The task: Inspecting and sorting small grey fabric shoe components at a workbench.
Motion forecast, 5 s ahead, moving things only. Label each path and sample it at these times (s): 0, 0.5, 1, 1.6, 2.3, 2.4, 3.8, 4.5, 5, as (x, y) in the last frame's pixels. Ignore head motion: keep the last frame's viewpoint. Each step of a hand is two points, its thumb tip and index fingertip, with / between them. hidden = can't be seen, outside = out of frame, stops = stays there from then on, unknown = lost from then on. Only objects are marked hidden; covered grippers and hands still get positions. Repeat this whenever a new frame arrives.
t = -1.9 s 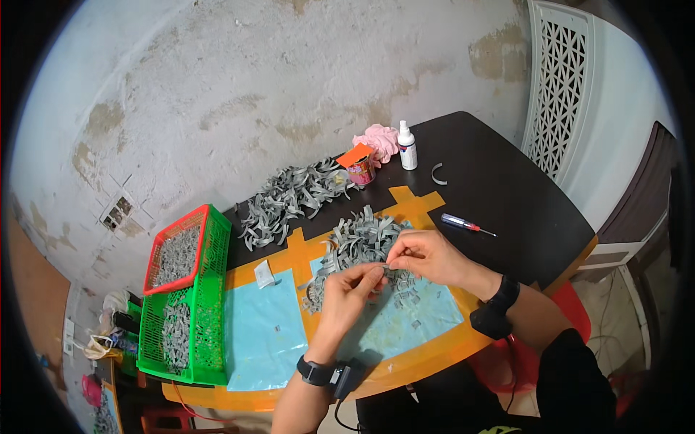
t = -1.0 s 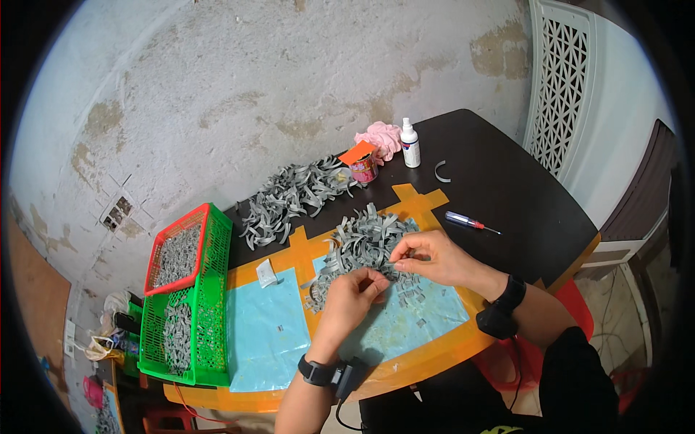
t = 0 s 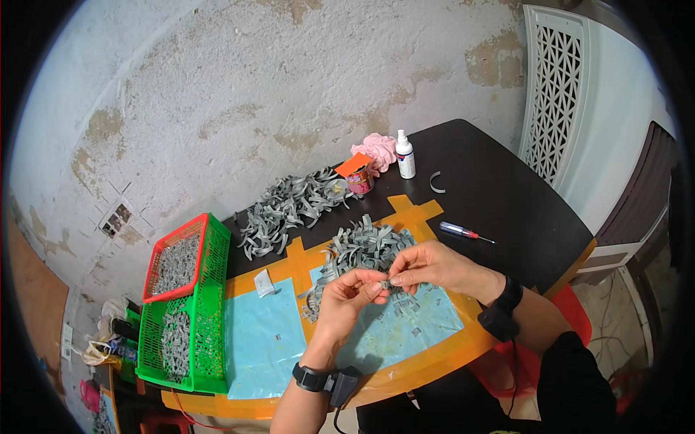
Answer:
right hand: (398, 280)/(396, 281) (398, 282)/(396, 280) (399, 283)/(396, 276) (408, 291)/(401, 293) (403, 284)/(400, 283) stops

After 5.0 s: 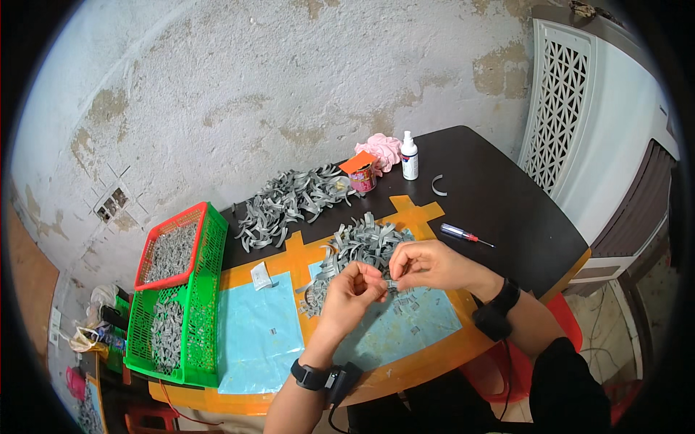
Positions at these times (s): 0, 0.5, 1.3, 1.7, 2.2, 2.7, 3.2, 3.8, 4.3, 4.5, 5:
left hand: (385, 282)/(382, 277) (391, 285)/(392, 274) (382, 280)/(384, 277) (388, 285)/(387, 279) (393, 289)/(386, 271) (394, 287)/(384, 267) (389, 287)/(385, 273) (388, 286)/(387, 272) (393, 292)/(390, 279) stops
right hand: (403, 286)/(401, 281) (397, 283)/(391, 263) (399, 275)/(395, 271) (399, 272)/(395, 270) (400, 275)/(394, 270) (400, 278)/(395, 273) (400, 278)/(395, 268) (400, 275)/(396, 262) (398, 282)/(398, 267) (400, 283)/(401, 268) (401, 283)/(405, 268)

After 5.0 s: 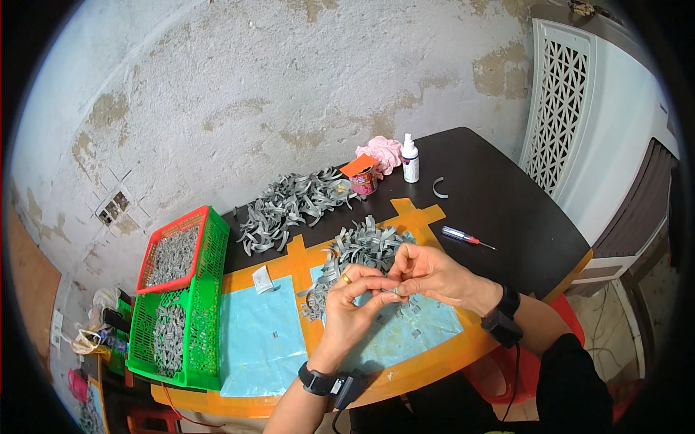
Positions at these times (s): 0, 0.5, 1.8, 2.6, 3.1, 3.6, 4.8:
grey fabric strip: (391, 291) (397, 293) (388, 278) (390, 280) (390, 285) (388, 285) (170, 318)
left hand: (398, 296)/(396, 283) (400, 298)/(397, 284) (392, 286)/(388, 286) (389, 286)/(383, 280) (386, 288)/(382, 285) (382, 286)/(379, 285) (166, 318)/(163, 310)
right hand: (402, 287)/(406, 271) (404, 290)/(412, 273) (399, 284)/(398, 276) (401, 283)/(398, 278) (400, 285)/(397, 285) (399, 286)/(398, 285) (392, 290)/(384, 280)

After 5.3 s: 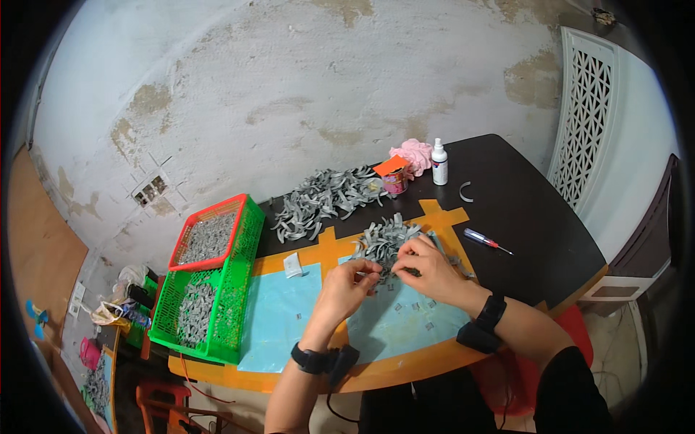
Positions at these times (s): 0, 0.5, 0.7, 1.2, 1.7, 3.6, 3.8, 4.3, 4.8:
grey fabric strip: (391, 271) (400, 277) (406, 270) (404, 269) (403, 277) stops
small metal buckle: hidden hidden hidden (393, 269) (400, 277) (404, 278) (403, 277) (397, 274) (403, 280)
left hand: (378, 276)/(377, 272) (397, 278)/(394, 269) (392, 293)/(393, 282) (388, 272)/(389, 264) (395, 277)/(398, 268) (401, 281)/(404, 272) (400, 279)/(401, 270) (394, 274)/(396, 266) (400, 280)/(403, 273)
right hand: (405, 273)/(403, 270) (411, 280)/(412, 275) (413, 271)/(415, 267) (410, 273)/(411, 270) (413, 275)/(410, 275) (414, 277)/(410, 273) (414, 278)/(409, 272) (416, 281)/(407, 273) (420, 281)/(416, 279)

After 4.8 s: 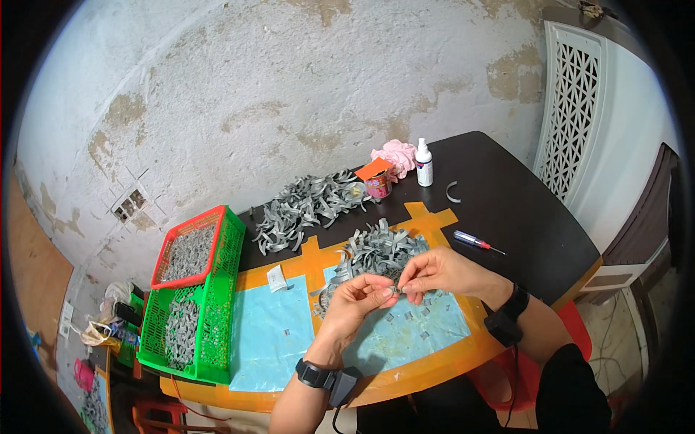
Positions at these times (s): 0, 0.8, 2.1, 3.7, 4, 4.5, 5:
grey fabric strip: (396, 290) (404, 297) (393, 287) (383, 289) (381, 295) (390, 295) (388, 295)
left hand: (390, 290)/(392, 283) (396, 295)/(397, 289) (390, 289)/(383, 280) (399, 302)/(395, 286) stops

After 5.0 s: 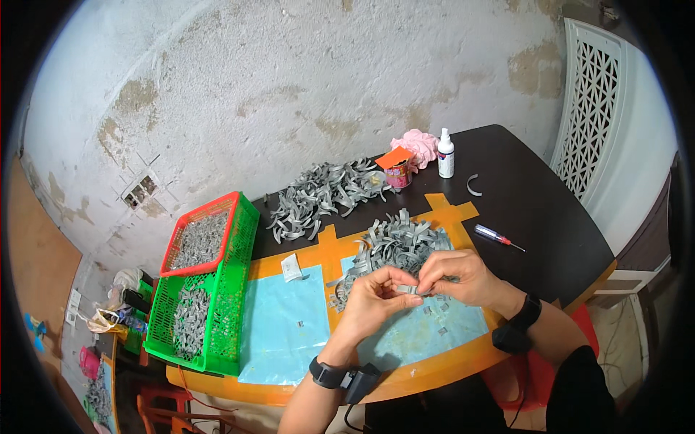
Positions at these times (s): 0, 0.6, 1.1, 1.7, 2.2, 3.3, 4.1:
grey fabric strip: (407, 289) (408, 280) (410, 284) (413, 284) (413, 290) (414, 291) (424, 282)
right hand: (430, 285)/(424, 284) (427, 285)/(420, 282) (429, 285)/(423, 282) (429, 283)/(431, 278) (426, 288)/(429, 273) (427, 289)/(435, 279) (430, 280)/(444, 267)

